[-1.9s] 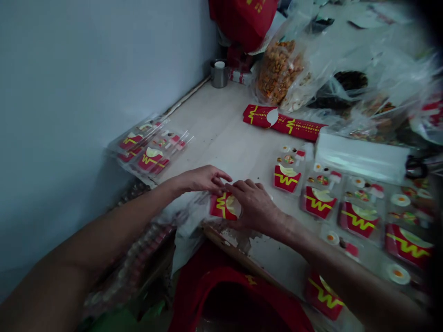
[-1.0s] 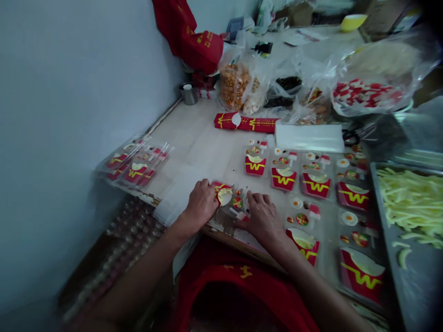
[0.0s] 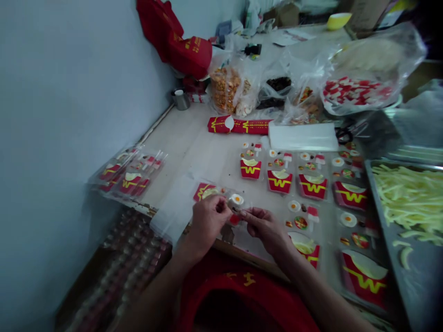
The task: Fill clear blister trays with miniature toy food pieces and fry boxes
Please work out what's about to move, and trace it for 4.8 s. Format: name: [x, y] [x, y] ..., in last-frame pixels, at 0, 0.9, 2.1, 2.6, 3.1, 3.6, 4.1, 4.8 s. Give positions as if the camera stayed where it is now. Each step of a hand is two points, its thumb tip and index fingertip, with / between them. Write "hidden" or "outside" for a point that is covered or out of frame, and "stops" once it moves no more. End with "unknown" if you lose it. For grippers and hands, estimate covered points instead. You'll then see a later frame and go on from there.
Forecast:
clear blister tray with red fry box and toy food: [220, 199] hidden [178, 141] stops
clear blister tray with red fry box and toy food: [251, 161] [251, 161] [230, 171] [241, 165] [243, 144] [231, 157] [232, 182] [218, 187]
clear plastic sleeve: [220, 199] hidden [178, 141] stops
clear plastic sleeve: hidden hidden [175, 195] [178, 193] [191, 195] [186, 196] [186, 198] [175, 207]
left hand: [226, 207]/[229, 208] [192, 179]/[182, 176] [188, 172]/[188, 174] [199, 169]/[199, 172] [212, 172]/[203, 174] [213, 177]/[207, 170] [203, 180]/[202, 175] [193, 189]/[194, 181]

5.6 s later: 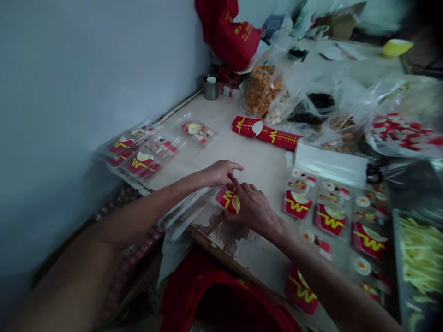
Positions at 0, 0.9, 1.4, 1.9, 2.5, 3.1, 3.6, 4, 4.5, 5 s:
clear blister tray with red fry box and toy food: [235, 202] [245, 196] [231, 190] [216, 179] [235, 129] stops
clear blister tray with red fry box and toy food: [299, 196] [299, 196] [299, 196] [299, 196] [299, 196] [286, 188] [260, 183] [251, 185] [268, 188] [294, 186]
clear plastic sleeve: [211, 203] [243, 195] [231, 190] [216, 179] [235, 129] stops
clear plastic sleeve: hidden hidden hidden hidden hidden [187, 194] [192, 195] [196, 195] [203, 193] [207, 200]
left hand: [232, 184]/[243, 172] [234, 188]/[235, 190] [235, 196]/[239, 196] [242, 202]/[247, 207] [208, 175]/[197, 171] [215, 172]/[212, 171] [214, 168]/[209, 170] [227, 176]/[223, 175] [231, 171]/[225, 172] [240, 182]/[235, 182]
right hand: [228, 212]/[231, 180] [244, 217]/[263, 193] [240, 206]/[258, 183] [244, 195]/[242, 197] [240, 140]/[244, 140] [273, 208]/[268, 210] [269, 191]/[244, 181] [258, 196]/[237, 178] [268, 204]/[251, 175] [289, 203]/[279, 165]

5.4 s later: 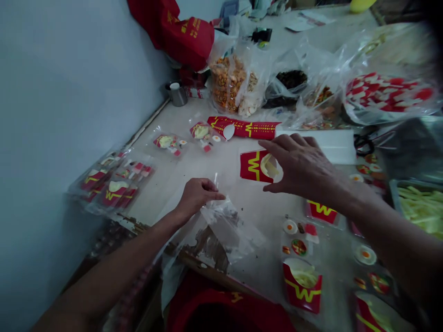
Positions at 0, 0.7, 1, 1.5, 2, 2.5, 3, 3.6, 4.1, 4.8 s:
clear blister tray with red fry box and toy food: [271, 167] [255, 179] [251, 180] [243, 197] [231, 196] [239, 197] [241, 195] [224, 195] [197, 167] [192, 131]
clear plastic sleeve: [204, 229] [207, 231] [184, 221] [184, 221] [208, 197] [235, 196] [241, 196] [224, 195] [197, 167] [192, 131]
left hand: [226, 197]/[217, 194] [229, 200]/[219, 187] [221, 187]/[215, 179] [214, 192]/[212, 184] [222, 181]/[232, 174] [218, 191]/[219, 190] [223, 183]/[223, 185] [227, 194]/[230, 195] [219, 201]/[222, 196] [191, 185]/[181, 180]
right hand: [262, 181]/[259, 141] [250, 190]/[246, 153] [246, 191]/[240, 157] [246, 214]/[228, 182] [222, 210]/[229, 183] [244, 220]/[254, 201] [245, 222]/[257, 199] [252, 203]/[246, 203] [218, 188]/[225, 191] [221, 147]/[225, 147]

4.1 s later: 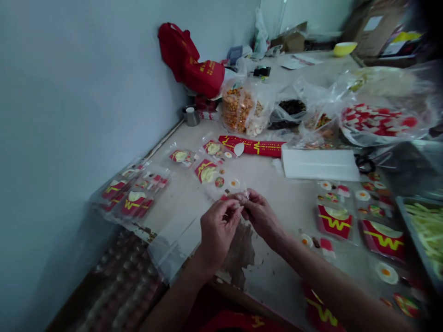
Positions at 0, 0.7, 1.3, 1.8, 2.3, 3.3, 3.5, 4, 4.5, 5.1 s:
clear blister tray with red fry box and toy food: [216, 179] [207, 148] stops
clear blister tray with red fry box and toy food: [320, 283] [320, 283] [320, 283] [295, 270] [264, 189] [256, 196] [253, 196] [253, 216] [241, 221] [246, 222]
clear plastic sleeve: [216, 179] [207, 148] stops
clear plastic sleeve: hidden hidden hidden [193, 227] [193, 227] [204, 229] [198, 230] [202, 233] [218, 219] [245, 222]
left hand: [237, 210]/[240, 205] [205, 196]/[195, 191] [202, 201]/[193, 200] [211, 201]/[206, 200] [218, 200]/[210, 200] [226, 214]/[223, 200] [225, 215]/[224, 203] [226, 219]/[225, 211] [228, 205]/[232, 196] [223, 215]/[226, 215]
right hand: [237, 197]/[242, 201] [235, 162]/[239, 162] [376, 329]/[333, 297] [311, 273]/[268, 255] [261, 205]/[251, 170] [257, 208]/[248, 176] [255, 211]/[245, 178] [259, 232]/[240, 200] [237, 237]/[237, 201] [257, 245]/[261, 221]

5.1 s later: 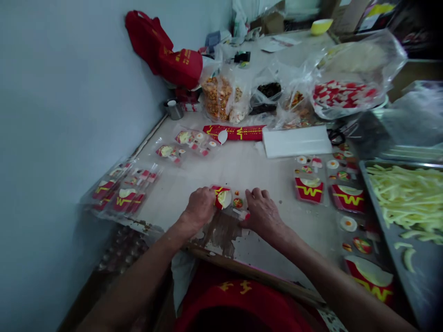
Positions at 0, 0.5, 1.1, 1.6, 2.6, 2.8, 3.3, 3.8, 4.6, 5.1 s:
clear blister tray with red fry box and toy food: [231, 201] [223, 197] [188, 165] [168, 147] stops
clear blister tray with red fry box and toy food: [309, 181] [309, 181] [309, 181] [309, 181] [262, 200] [258, 196] [249, 162] [256, 160] [249, 185] [236, 199]
clear plastic sleeve: [230, 201] [223, 197] [188, 165] [168, 147] stops
clear plastic sleeve: hidden hidden hidden hidden hidden [187, 203] [198, 212] [202, 210] [201, 199] [207, 200]
left hand: [210, 198]/[214, 198] [212, 193]/[213, 195] [201, 200]/[202, 194] [193, 189]/[185, 189] unknown
right hand: [243, 220]/[245, 199] [241, 206]/[244, 197] [205, 178]/[207, 184] [197, 158]/[198, 154] [274, 211]/[250, 184] [261, 206]/[247, 180] [246, 173]/[238, 141] [250, 172]/[245, 140] [250, 195]/[235, 168] [237, 209]/[225, 184]

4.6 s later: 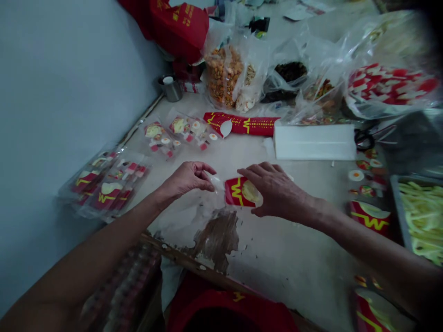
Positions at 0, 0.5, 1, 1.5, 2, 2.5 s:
clear blister tray with red fry box and toy food: [252, 193] [235, 208] [235, 215] [241, 217] [238, 223] [221, 221]
clear plastic sleeve: [192, 207] [200, 208] [231, 208] [237, 209] [231, 214] [218, 213]
left hand: [215, 190]/[215, 175] [218, 195]/[221, 192] [211, 211]/[213, 194] [217, 201]/[219, 200] [225, 211]/[231, 210] [217, 207]/[219, 206]
right hand: [252, 206]/[237, 173] [235, 220]/[223, 190] [239, 231]/[244, 197] [238, 233]/[250, 207] [233, 236]/[241, 210] [244, 223]/[237, 223]

